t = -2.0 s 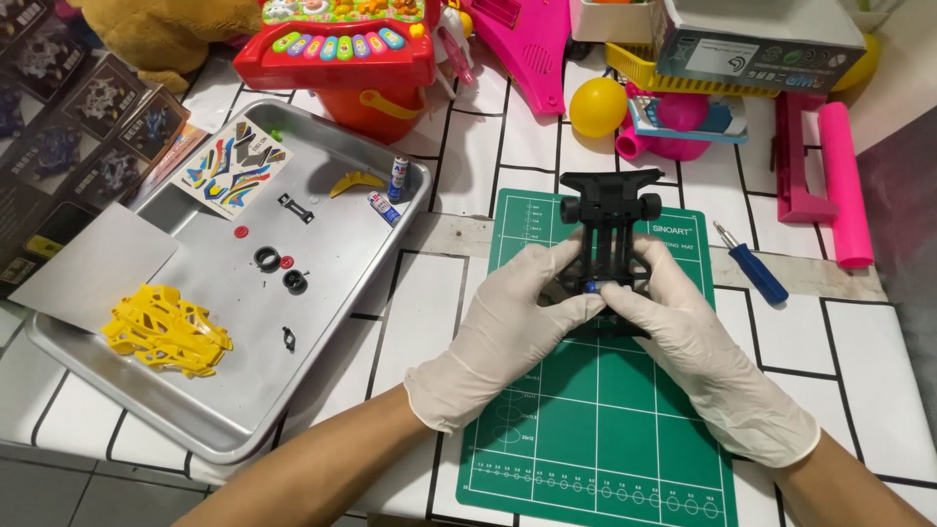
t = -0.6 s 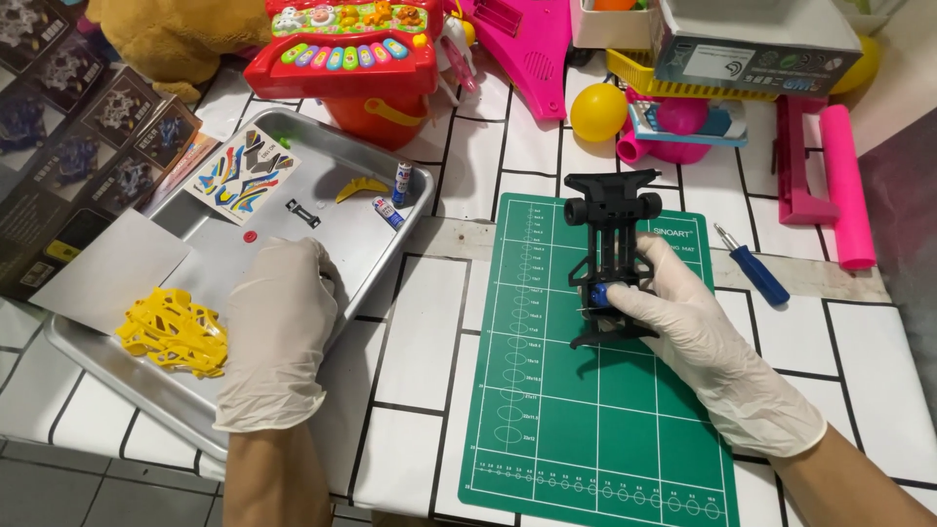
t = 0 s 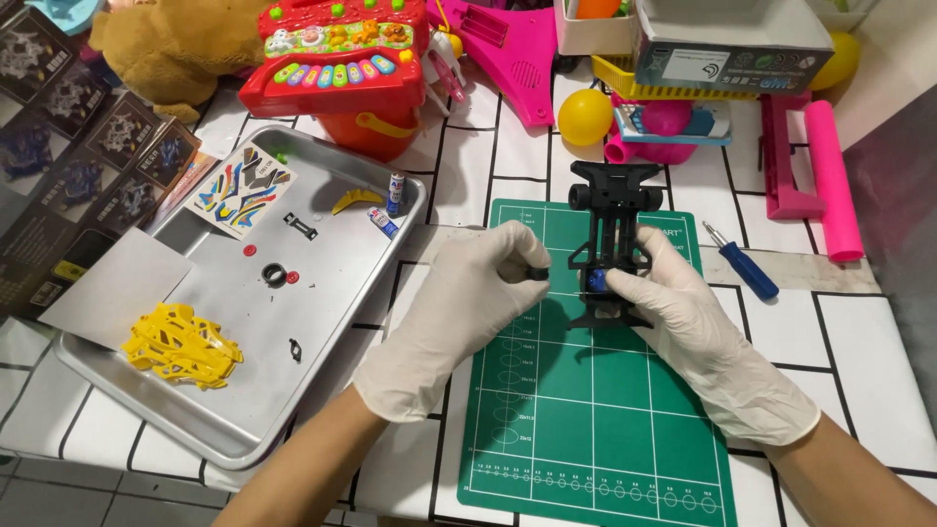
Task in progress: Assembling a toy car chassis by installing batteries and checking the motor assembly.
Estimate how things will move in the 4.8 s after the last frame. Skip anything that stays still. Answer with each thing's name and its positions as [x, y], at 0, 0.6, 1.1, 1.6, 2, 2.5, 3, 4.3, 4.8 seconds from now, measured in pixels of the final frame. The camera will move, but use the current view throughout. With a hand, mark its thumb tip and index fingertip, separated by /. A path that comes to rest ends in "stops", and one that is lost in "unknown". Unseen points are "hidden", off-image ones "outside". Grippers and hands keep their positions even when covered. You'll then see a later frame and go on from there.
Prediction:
black toy car chassis: [612, 244] [628, 226] [620, 232] [620, 233] [620, 234] [620, 235] [620, 235] [616, 238] [613, 240]
small black wheel: [536, 274] [563, 267] [567, 273] [569, 276] [570, 278] stops
left hand: [542, 288]/[541, 273] [570, 274]/[574, 243] [572, 293]/[572, 258] [575, 296]/[574, 262] [578, 301]/[572, 263] [577, 296]/[569, 271] stops

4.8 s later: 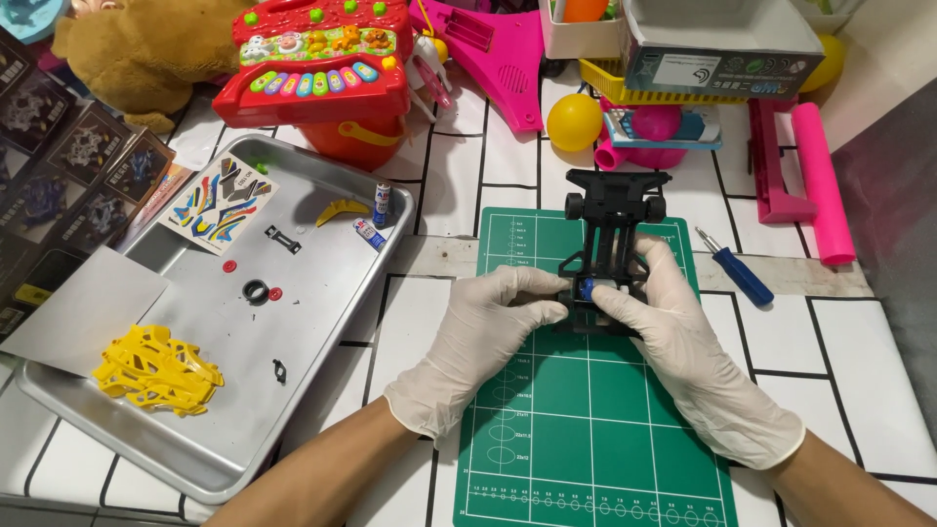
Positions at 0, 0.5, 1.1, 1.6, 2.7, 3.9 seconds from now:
black toy car chassis: [609, 249] [607, 250] [610, 251] [622, 244] [632, 237] [621, 241]
small black wheel: [564, 297] [562, 297] [566, 299] [579, 295] [586, 289] hidden
black rubber tire: [256, 291] [256, 291] [256, 291] hidden [559, 277] [570, 290]
left hand: [570, 313]/[561, 278] [566, 310]/[556, 283] [572, 315]/[561, 280] [282, 281]/[305, 236] [556, 292]/[562, 256] [563, 307]/[568, 272]
right hand: [591, 288]/[604, 240] [589, 291]/[603, 242] [579, 304]/[604, 244] [588, 299]/[615, 232] [592, 295]/[624, 229] [582, 302]/[619, 230]

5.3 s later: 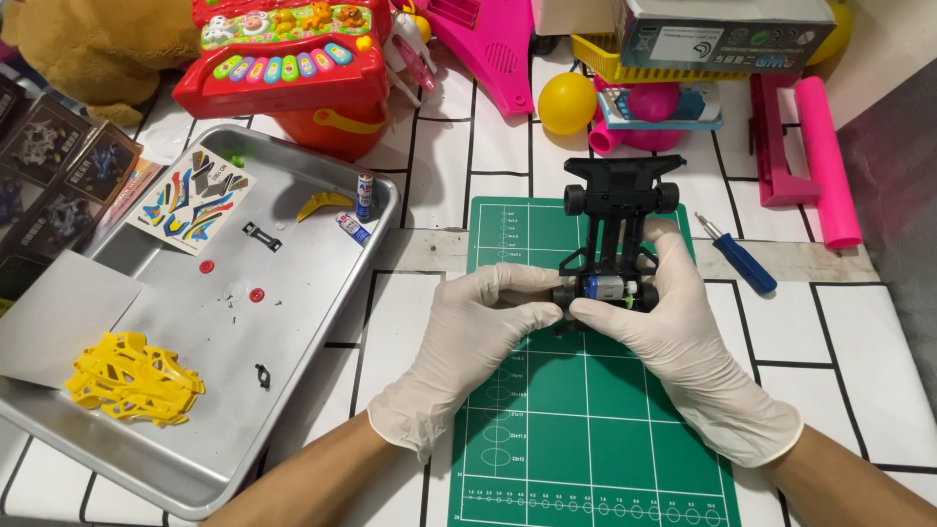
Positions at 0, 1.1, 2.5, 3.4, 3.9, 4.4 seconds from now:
left hand: [562, 317]/[557, 280] [555, 318]/[554, 286] [557, 320]/[550, 290] [553, 321]/[546, 297] [552, 321]/[546, 304] [555, 305]/[556, 271]

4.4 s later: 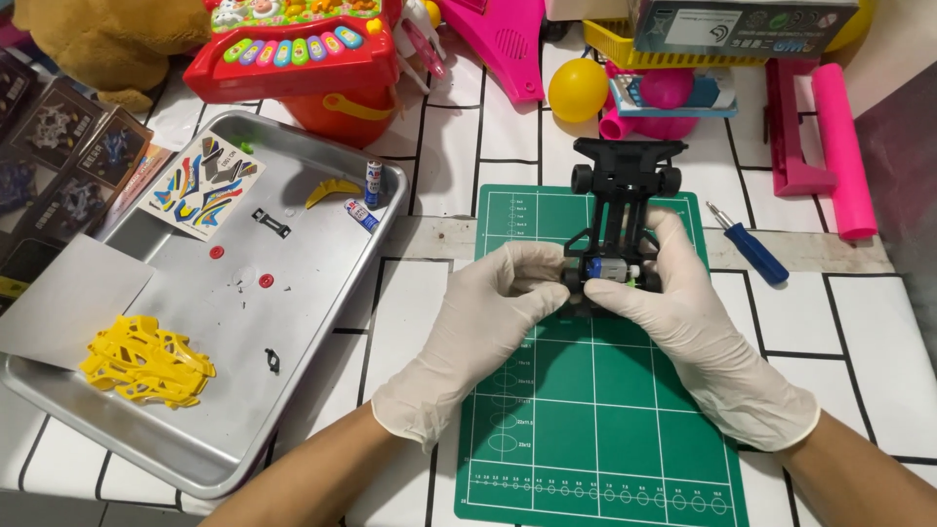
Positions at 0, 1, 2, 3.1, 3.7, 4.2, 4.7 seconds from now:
black toy car chassis: [618, 222] [591, 238] [572, 270] [572, 281] stops
black rubber tire: [572, 280] hidden hidden [539, 319] stops
blue and white AA battery: [362, 215] [362, 215] [362, 215] hidden hidden [368, 219] [515, 240]
left hand: [565, 293]/[566, 259] [556, 291]/[562, 258] [550, 286]/[552, 257] [434, 208]/[377, 131] [400, 200]/[342, 151] [345, 214]/[357, 190] [497, 213]/[503, 194]
right hand: [589, 285]/[610, 217] [611, 283]/[583, 227] [607, 284]/[596, 262] [603, 279]/[598, 269] [606, 277]/[599, 265] [610, 266]/[597, 257] [614, 258]/[602, 245]

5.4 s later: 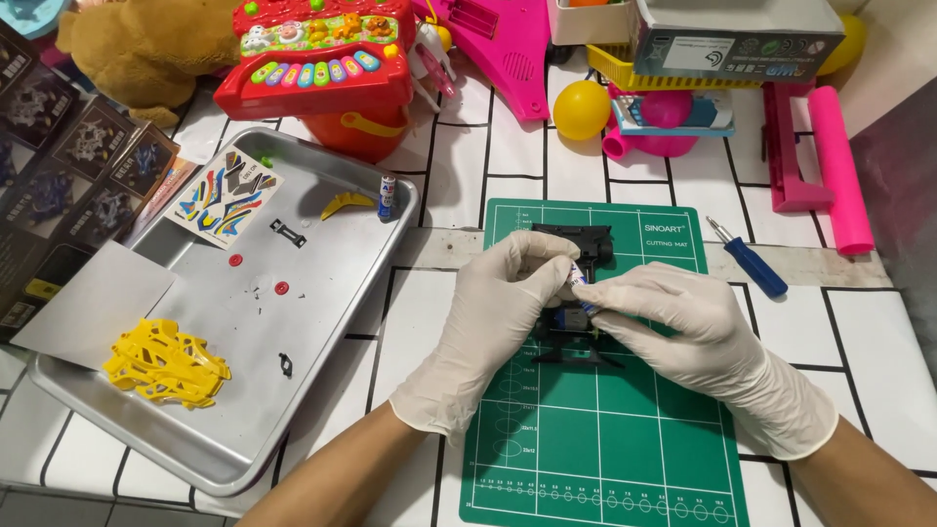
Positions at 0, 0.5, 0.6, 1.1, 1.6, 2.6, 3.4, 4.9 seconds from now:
left hand: [569, 265]/[576, 250] [576, 327]/[579, 286] [578, 328]/[585, 294] [572, 353]/[586, 307] [575, 355]/[582, 307] [573, 356]/[572, 303] [574, 351]/[571, 295] [464, 224]/[400, 193]
right hand: [590, 311]/[580, 293] [608, 298]/[593, 270] [606, 301]/[594, 275] [598, 310]/[584, 279] [594, 307]/[585, 282] [591, 306]/[586, 292] [599, 295]/[588, 300] [619, 303]/[583, 293]

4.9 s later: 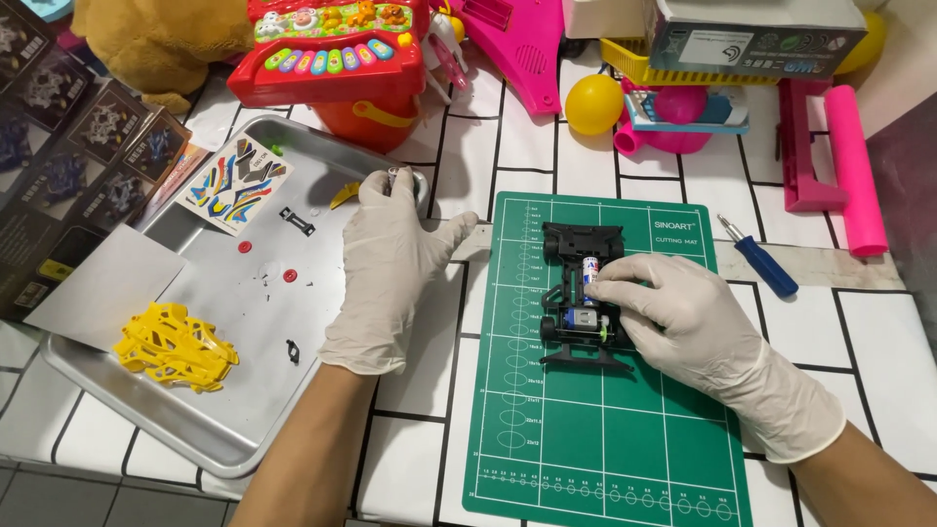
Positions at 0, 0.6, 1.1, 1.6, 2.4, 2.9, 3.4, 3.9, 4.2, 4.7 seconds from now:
blue and white AA battery: [392, 179] [556, 241] [586, 281] [593, 285] [569, 279] [566, 281] [565, 280] [565, 279] [566, 283] [572, 284]
left hand: [472, 217]/[409, 184] [558, 269]/[559, 197] [590, 281]/[597, 260] [578, 300]/[595, 246] [551, 302]/[556, 276] stops
right hand: [627, 299]/[591, 289] [622, 277]/[608, 258] [609, 288]/[603, 261] [602, 306]/[594, 265] [582, 300]/[572, 280] [582, 291]/[572, 284] [584, 295]/[575, 293] [577, 293]/[570, 292] [580, 302]/[576, 300] [613, 279]/[626, 279]

